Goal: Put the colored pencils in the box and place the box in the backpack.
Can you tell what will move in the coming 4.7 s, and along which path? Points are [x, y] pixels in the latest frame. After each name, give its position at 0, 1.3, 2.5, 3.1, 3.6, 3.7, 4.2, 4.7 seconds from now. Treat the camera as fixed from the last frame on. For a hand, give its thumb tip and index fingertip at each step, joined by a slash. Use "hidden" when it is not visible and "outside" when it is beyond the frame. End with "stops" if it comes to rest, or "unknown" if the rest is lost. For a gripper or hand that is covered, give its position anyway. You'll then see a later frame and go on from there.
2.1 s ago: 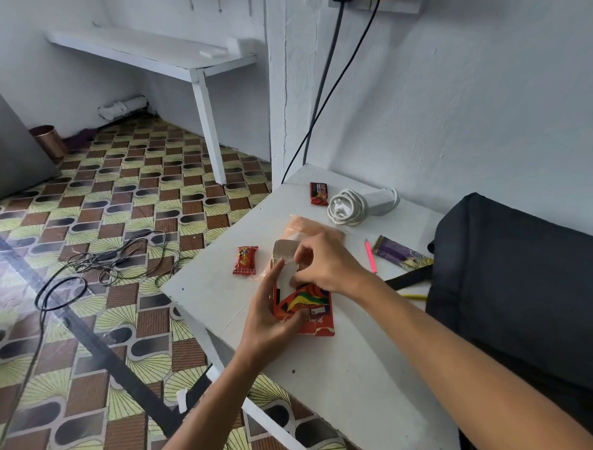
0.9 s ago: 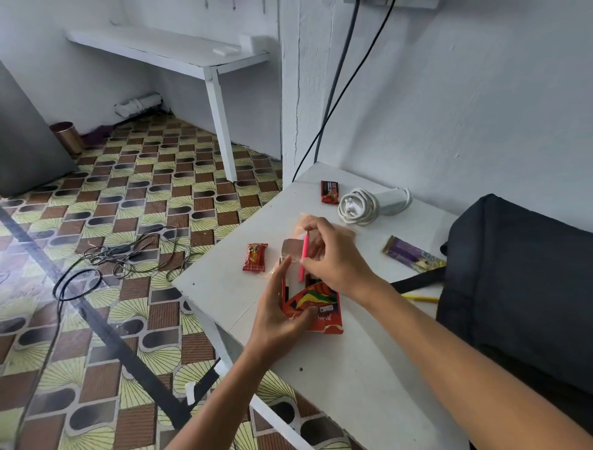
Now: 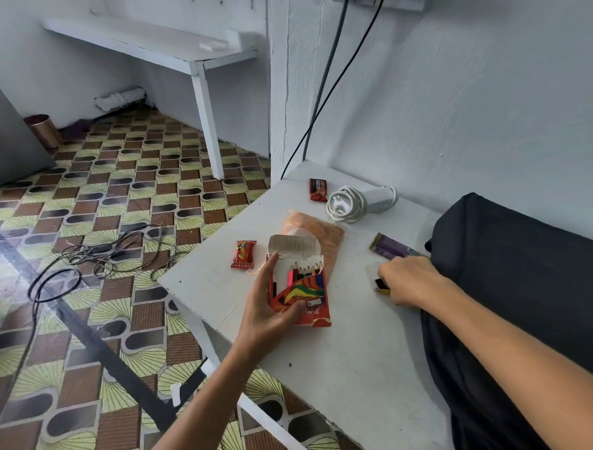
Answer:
orange colored pencil box: [300, 288] [297, 289] [302, 288] [302, 289] [303, 289] [309, 288] [481, 273] outside
pink colored pencil: [290, 277] [290, 276] [296, 280] [296, 280] [297, 280] [304, 279] [472, 256] outside
yellow colored pencil: [383, 291] [285, 277] [293, 280] [292, 280] [294, 280] [302, 279] [491, 258] outside
left hand: [305, 303]/[281, 254] [305, 303]/[279, 255] [307, 305]/[290, 258] [309, 305]/[290, 257] [310, 306]/[292, 259] [318, 307]/[298, 257] [478, 284]/[458, 226] outside
right hand: [397, 283]/[390, 283] [314, 267]/[299, 244] [323, 303]/[327, 282] [322, 303]/[327, 282] [323, 305]/[330, 279] [328, 302]/[332, 279] [486, 301]/[496, 274] outside

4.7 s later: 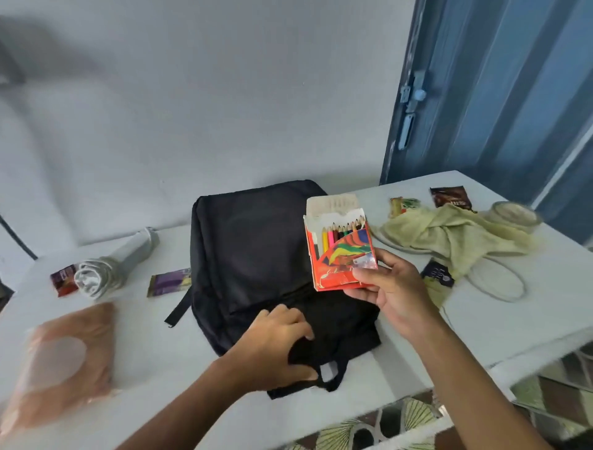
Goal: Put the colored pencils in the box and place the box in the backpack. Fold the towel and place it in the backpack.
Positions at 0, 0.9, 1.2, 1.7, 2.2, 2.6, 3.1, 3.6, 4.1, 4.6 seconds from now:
orange colored pencil box: [340, 249] [362, 284] [349, 302] [297, 264] [264, 234] [261, 234] hidden hidden hidden hidden
pink colored pencil: [331, 238] [347, 276] [341, 297] hidden hidden hidden hidden hidden hidden hidden
yellow colored pencil: [325, 240] [343, 279] [336, 302] hidden hidden hidden hidden hidden hidden hidden
black backpack: [273, 278] [291, 292] [296, 295] [296, 272] [279, 260] [275, 260] [282, 263] [285, 264] [380, 204] [380, 204]
left hand: [318, 373]/[314, 338] [307, 333]/[304, 342] [267, 232]/[268, 239] [261, 105]/[254, 113] [267, 99]/[261, 110] [265, 103]/[258, 112] [269, 116]/[263, 125] [286, 147]/[277, 157] [336, 214]/[341, 220] [445, 220]/[435, 205]
right hand: [352, 272]/[351, 254] [388, 308]/[369, 284] [386, 322]/[348, 293] [316, 274]/[308, 258] [273, 219]/[269, 214] [275, 214]/[279, 212] [254, 238]/[267, 249] [260, 271]/[263, 270] [382, 154]/[353, 166] [479, 234]/[482, 230]

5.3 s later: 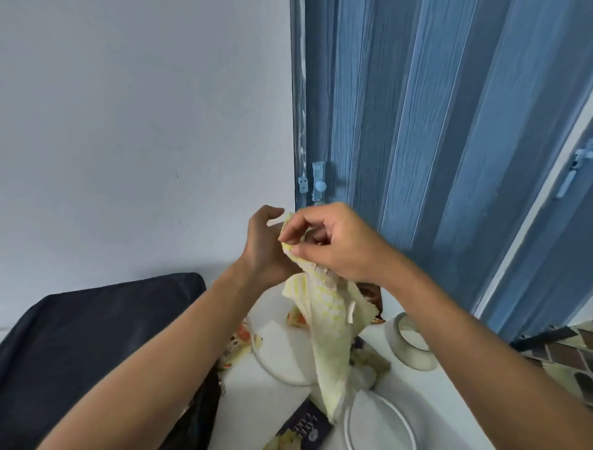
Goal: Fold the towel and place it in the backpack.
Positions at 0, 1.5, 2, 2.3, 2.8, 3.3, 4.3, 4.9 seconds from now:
yellow striped towel: [326, 311] [268, 270] [286, 252] [298, 264] [295, 231] [290, 203] [284, 241] [276, 265]
left hand: [287, 214]/[310, 228] [208, 202]/[221, 188] [216, 231]/[216, 193] [217, 242]/[221, 223] [212, 201]/[217, 188] [186, 151]/[196, 143] [199, 131]/[269, 166] [265, 249]/[266, 237]
right hand: [289, 250]/[278, 244] [326, 234]/[326, 234] [346, 201]/[350, 190] [354, 199]/[356, 185] [363, 192]/[368, 183] [385, 159]/[388, 149] [308, 135]/[307, 133] [299, 235]/[286, 245]

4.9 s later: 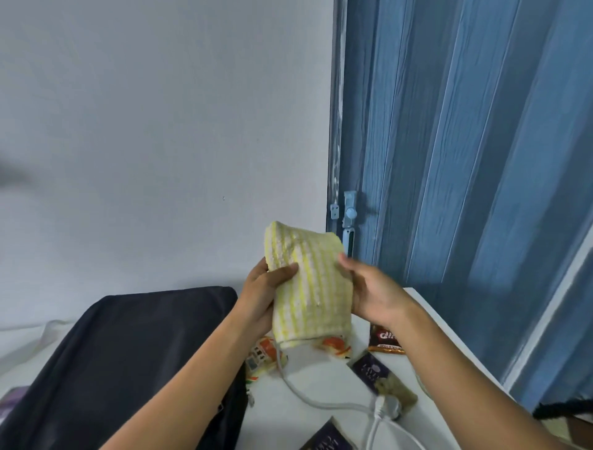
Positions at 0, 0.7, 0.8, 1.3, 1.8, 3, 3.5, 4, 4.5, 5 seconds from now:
black backpack: [125, 366] [125, 366] [125, 366] [125, 366] [125, 366] outside outside outside outside outside
yellow striped towel: [309, 283] [316, 322] [317, 320] [318, 301] [300, 322] outside [114, 402] [127, 349] [115, 382] [103, 373]
left hand: [299, 268]/[300, 258] [300, 318]/[292, 285] [294, 306]/[291, 285] [295, 300]/[292, 293] [281, 301]/[282, 292] [72, 396]/[74, 412] [58, 263]/[53, 284] [55, 246]/[49, 267] [55, 258]/[58, 276] [54, 244]/[52, 263]
right hand: [331, 258]/[318, 266] [328, 322]/[332, 287] [327, 307]/[336, 283] [335, 304]/[341, 292] [321, 321]/[302, 311] outside [117, 424]/[114, 406] [127, 345]/[141, 340] [133, 347]/[152, 364] [108, 376]/[107, 362]

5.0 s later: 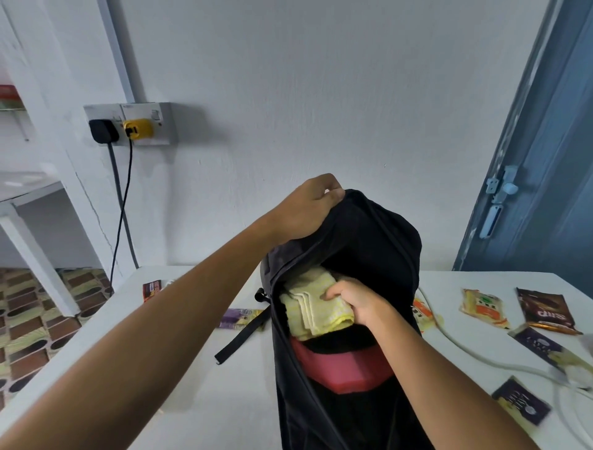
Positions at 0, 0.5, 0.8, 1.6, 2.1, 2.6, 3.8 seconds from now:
black backpack: [345, 325] [342, 305] [344, 306] [345, 321] [343, 370] [335, 351] [336, 348]
yellow striped towel: [315, 302] [317, 283] [311, 285] [306, 295] hidden hidden hidden
left hand: [340, 186]/[343, 201] [340, 176]/[342, 190] [341, 176]/[342, 192] [344, 199]/[344, 215] [341, 281]/[340, 293] [327, 409]/[327, 415] [317, 397]/[317, 414]
right hand: [322, 304]/[313, 294] [327, 269]/[338, 271] [327, 271]/[330, 268] [311, 293]/[314, 289] [318, 398]/[284, 390] [331, 376]/[332, 356] [345, 380]/[341, 373]

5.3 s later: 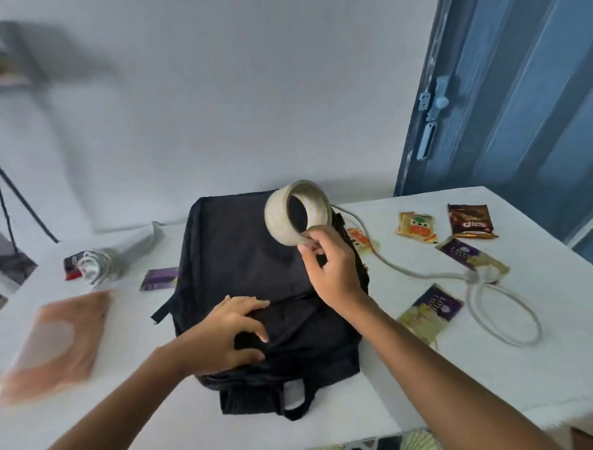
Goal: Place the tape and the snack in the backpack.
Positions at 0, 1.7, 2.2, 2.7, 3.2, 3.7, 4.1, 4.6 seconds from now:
black backpack: [269, 292] [266, 265] [263, 266] [258, 283] [261, 300] [263, 289] [269, 292] [269, 292]
left hand: [268, 362]/[269, 344] [262, 125]/[262, 138] [248, 128]/[248, 141] [241, 150]/[239, 167] [248, 307]/[256, 328] [272, 342]/[275, 349] [280, 336]/[271, 343] [272, 328]/[264, 341]

